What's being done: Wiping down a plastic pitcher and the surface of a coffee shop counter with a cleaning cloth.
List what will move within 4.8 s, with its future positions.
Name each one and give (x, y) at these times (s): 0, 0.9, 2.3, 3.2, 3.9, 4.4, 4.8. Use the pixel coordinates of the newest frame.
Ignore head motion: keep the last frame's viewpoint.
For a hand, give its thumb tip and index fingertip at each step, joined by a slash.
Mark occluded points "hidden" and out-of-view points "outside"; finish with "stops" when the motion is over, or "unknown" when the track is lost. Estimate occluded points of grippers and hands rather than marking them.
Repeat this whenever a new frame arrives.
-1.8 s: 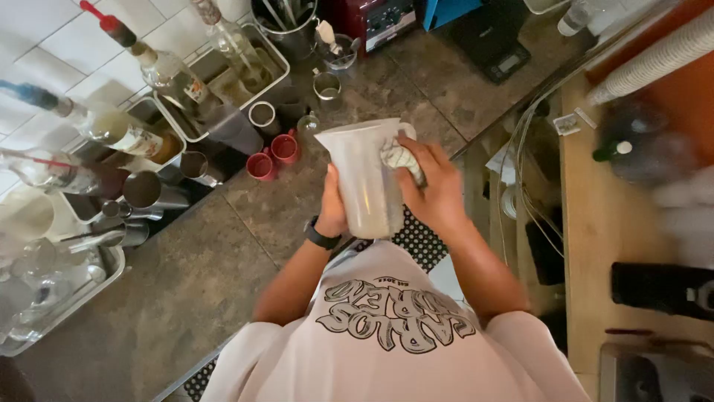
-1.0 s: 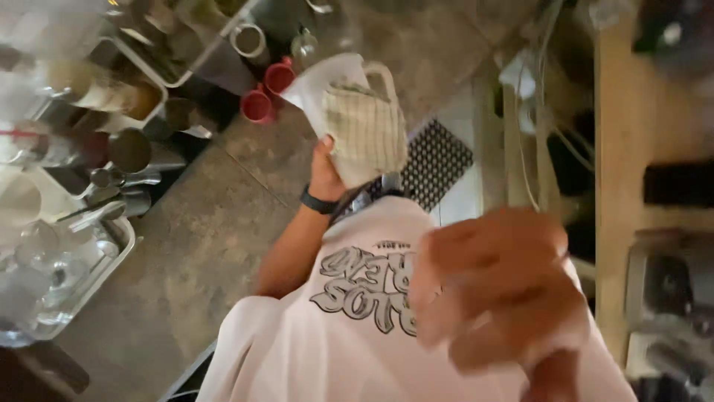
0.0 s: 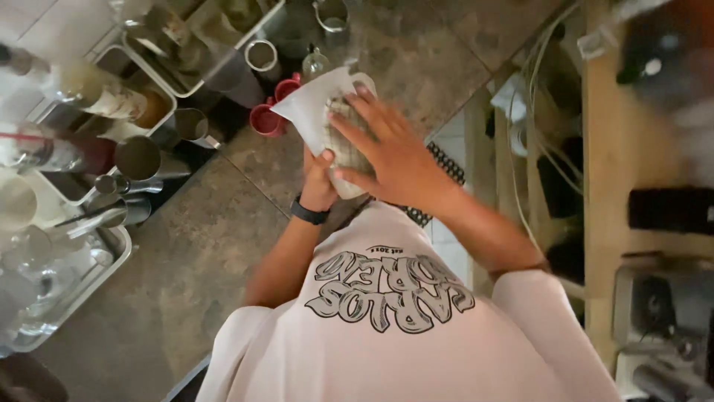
translucent plastic measuring pitcher: (321, 121) (341, 117) (394, 130) (527, 93) (557, 81) (525, 80) (548, 44)
checked cleaning cloth: (346, 140) (365, 168) (481, 125) (630, 3) (621, 33) (580, 33) (570, 50)
left hand: (332, 150)/(319, 115) (325, 140)/(300, 107) (366, 156)/(387, 127) (523, 114)/(509, 89) (541, 89)/(527, 72) (520, 101)/(487, 73) (536, 55)/(504, 31)
right hand: (335, 171)/(326, 115) (363, 191)/(343, 168) (473, 132)/(470, 119) (621, 14)/outside (609, 41)/(611, 18) (585, 46)/(573, 35) (575, 43)/(546, 65)

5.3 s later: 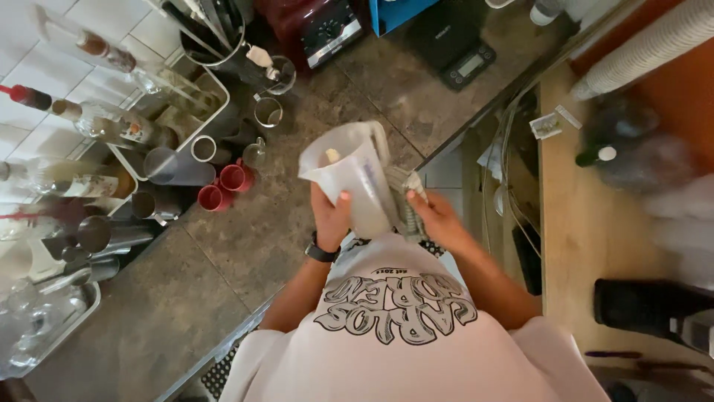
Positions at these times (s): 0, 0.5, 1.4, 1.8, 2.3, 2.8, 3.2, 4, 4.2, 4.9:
translucent plastic measuring pitcher: (353, 179) (372, 188) (315, 171) (323, 99) (326, 57) (338, 54) stops
checked cleaning cloth: (407, 195) (418, 168) (376, 194) (399, 205) (430, 192) (429, 107) (370, 173) (361, 179) (348, 186) (394, 145)
left hand: (347, 197)/(328, 166) (362, 197)/(349, 164) (327, 191)/(283, 159) (350, 121)/(299, 87) (342, 88)/(306, 56) (350, 181)/(330, 155) (339, 194)/(327, 167) (317, 213)/(310, 187) (316, 215)/(308, 187) (340, 213)/(323, 183)
right hand: (408, 192)/(412, 211) (426, 183)/(424, 165) (384, 179)/(392, 179) (412, 181)/(419, 188) (447, 203)/(444, 188) (398, 121)/(406, 94) (357, 198)/(345, 178) (344, 202)/(344, 175) (330, 208)/(335, 184) (376, 166)/(377, 142)

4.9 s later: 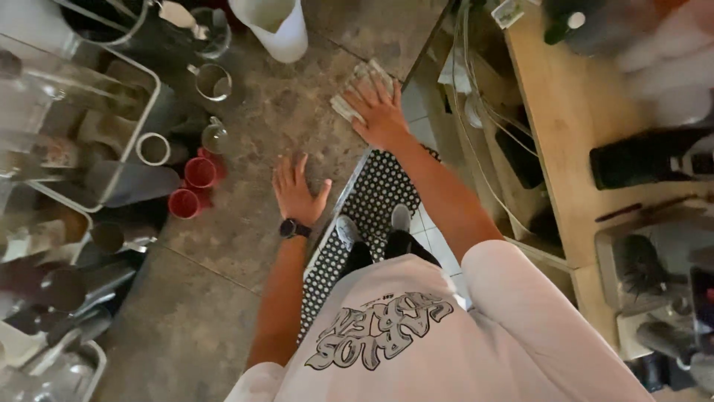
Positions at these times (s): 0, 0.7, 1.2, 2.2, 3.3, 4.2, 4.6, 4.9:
checked cleaning cloth: (363, 92) (356, 86) (362, 82) (378, 82) (351, 32) (366, 52) (358, 86) (376, 37)
left hand: (332, 181)/(304, 156) (370, 149)/(343, 120) (367, 141)/(340, 123) (371, 137)/(347, 130) (372, 131)/(351, 128) stops
right hand: (351, 120)/(344, 94) (357, 116)/(344, 94) (363, 106)/(352, 88) (381, 97)/(374, 80) (348, 57)/(336, 24) (368, 70)/(354, 42) (361, 103)/(344, 76) (367, 59)/(361, 29)

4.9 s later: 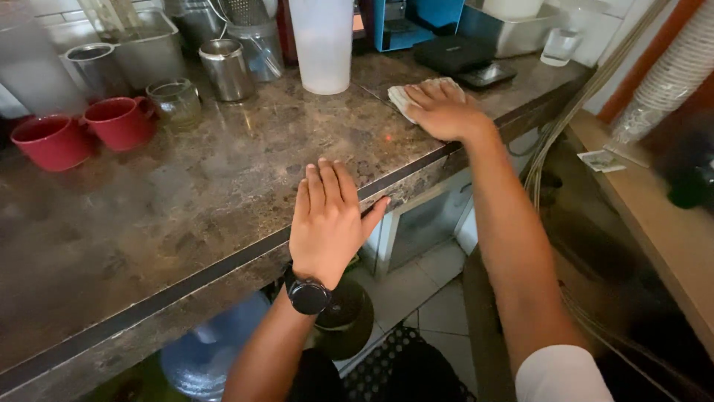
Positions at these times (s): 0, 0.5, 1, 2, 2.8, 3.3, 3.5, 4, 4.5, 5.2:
checked cleaning cloth: (422, 97) (366, 121) (381, 109) (398, 103) (388, 115) (394, 118) (410, 104) (402, 123) (402, 121) (402, 131)
left hand: (387, 197)/(336, 164) (385, 189)/(334, 161) (383, 188)/(334, 160) (382, 192)/(333, 161) (385, 194)/(337, 163) (384, 197)/(337, 164) (384, 196)/(338, 164) (386, 197)/(341, 166) (386, 195)/(340, 168) (392, 200)/(346, 175)
right hand: (403, 114)/(405, 95) (392, 133)/(384, 100) (386, 139)/(391, 107) (395, 118)/(412, 99) (408, 127)/(397, 112) (420, 132)/(399, 113) (415, 119)/(415, 102) (424, 141)/(407, 115) (420, 136)/(411, 113) (407, 145)/(410, 124)

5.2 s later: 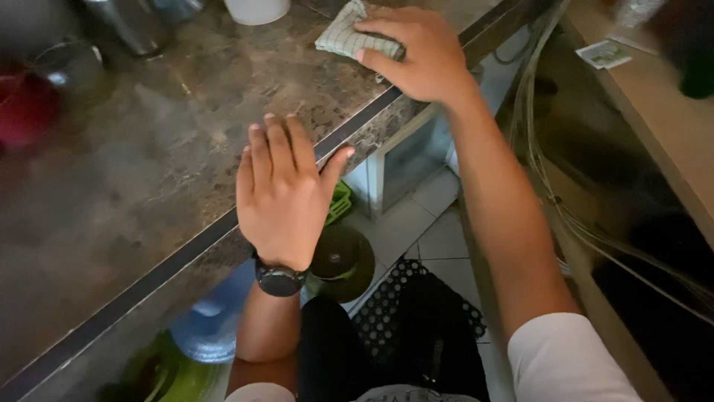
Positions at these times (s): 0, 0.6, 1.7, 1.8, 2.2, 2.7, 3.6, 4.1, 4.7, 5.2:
checked cleaning cloth: (354, 36) (356, 33) (355, 31) (354, 28) (353, 26) (353, 24) (352, 21) outside (333, 8) (346, 0)
left hand: (349, 138)/(282, 116) (344, 146)/(297, 125) (339, 146)/(289, 140) (339, 145)/(289, 134) (340, 141)/(284, 125) (341, 140)/(282, 119) (340, 137)/(285, 122) (344, 141)/(290, 116) (351, 144)/(294, 106) (354, 144)/(294, 107)
right hand: (362, 55)/(362, 24) (365, 55)/(365, 22) (366, 53)/(364, 18) (367, 53)/(362, 17) (367, 52)/(361, 16) (366, 49)/(363, 13) (366, 47)/(359, 13) (348, 18)/outside (368, 34)/(347, 13) (364, 29)/outside

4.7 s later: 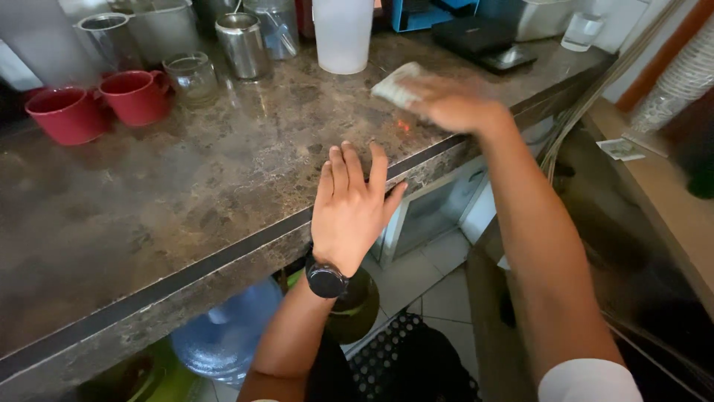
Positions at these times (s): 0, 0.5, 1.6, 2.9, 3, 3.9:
checked cleaning cloth: (399, 86) (411, 82) (427, 88) (390, 111) (391, 118) hidden
right hand: (423, 107)/(408, 92) (422, 103)/(411, 78) (431, 108)/(427, 88) (413, 126)/(397, 106) (416, 133)/(397, 112) (416, 129)/(400, 111)

